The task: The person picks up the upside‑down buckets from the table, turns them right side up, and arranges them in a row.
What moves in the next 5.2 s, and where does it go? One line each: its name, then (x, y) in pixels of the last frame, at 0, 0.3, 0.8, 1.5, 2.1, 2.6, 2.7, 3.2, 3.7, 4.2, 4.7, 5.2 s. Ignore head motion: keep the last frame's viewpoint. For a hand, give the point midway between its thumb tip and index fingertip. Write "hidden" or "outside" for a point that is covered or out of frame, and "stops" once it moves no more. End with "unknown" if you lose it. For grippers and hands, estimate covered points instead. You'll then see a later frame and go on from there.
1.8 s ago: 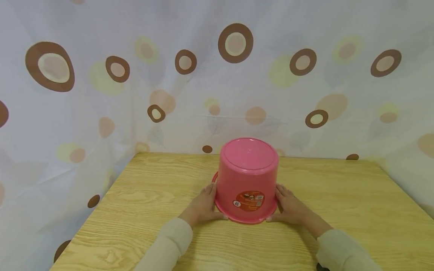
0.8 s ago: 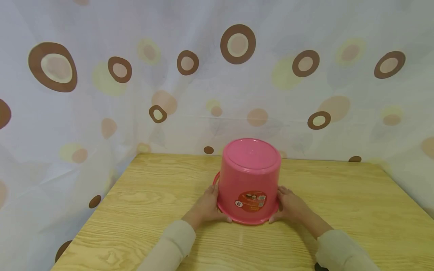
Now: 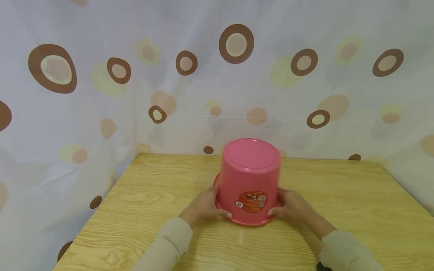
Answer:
pink plastic bucket: (250, 183) (250, 183) (251, 182) (250, 180) (249, 179) (250, 178) (249, 178) (248, 177) (248, 176) (248, 173) (247, 171) (247, 167)
left hand: (233, 195) (235, 196) (233, 191) (234, 192) (233, 193) (233, 194) (233, 194) (232, 193) (232, 192) (231, 189) (230, 187) (229, 185)
right hand: (271, 198) (271, 199) (271, 198) (273, 195) (273, 193) (274, 196) (275, 197) (275, 198) (275, 197) (276, 194) (277, 191) (275, 188)

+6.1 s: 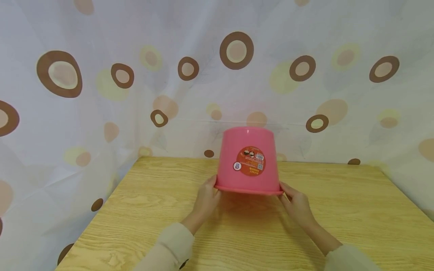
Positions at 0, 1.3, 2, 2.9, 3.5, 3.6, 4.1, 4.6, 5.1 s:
pink plastic bucket: (249, 163) (248, 160) (247, 157) (248, 158) (251, 162) (251, 163) (252, 169) (252, 173) (253, 174)
left hand: (226, 179) (221, 178) (220, 177) (221, 178) (219, 173) (219, 172) (221, 168) (219, 167) (221, 164)
right hand: (280, 185) (280, 183) (280, 183) (287, 176) (289, 168) (289, 167) (291, 163) stops

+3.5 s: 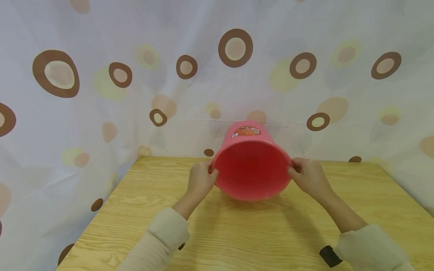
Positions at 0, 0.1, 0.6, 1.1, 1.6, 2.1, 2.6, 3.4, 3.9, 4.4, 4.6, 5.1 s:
pink plastic bucket: (250, 161) (251, 163) (252, 169) (252, 172) (253, 173) (254, 174) (257, 176) (256, 177) stops
left hand: (219, 172) (218, 171) (220, 168) (219, 166) (221, 163) (223, 158) (226, 156) (225, 156) (226, 156) (226, 154) stops
right hand: (290, 167) (290, 166) (291, 162) (292, 161) (292, 159) (294, 156) (296, 157) (293, 157) stops

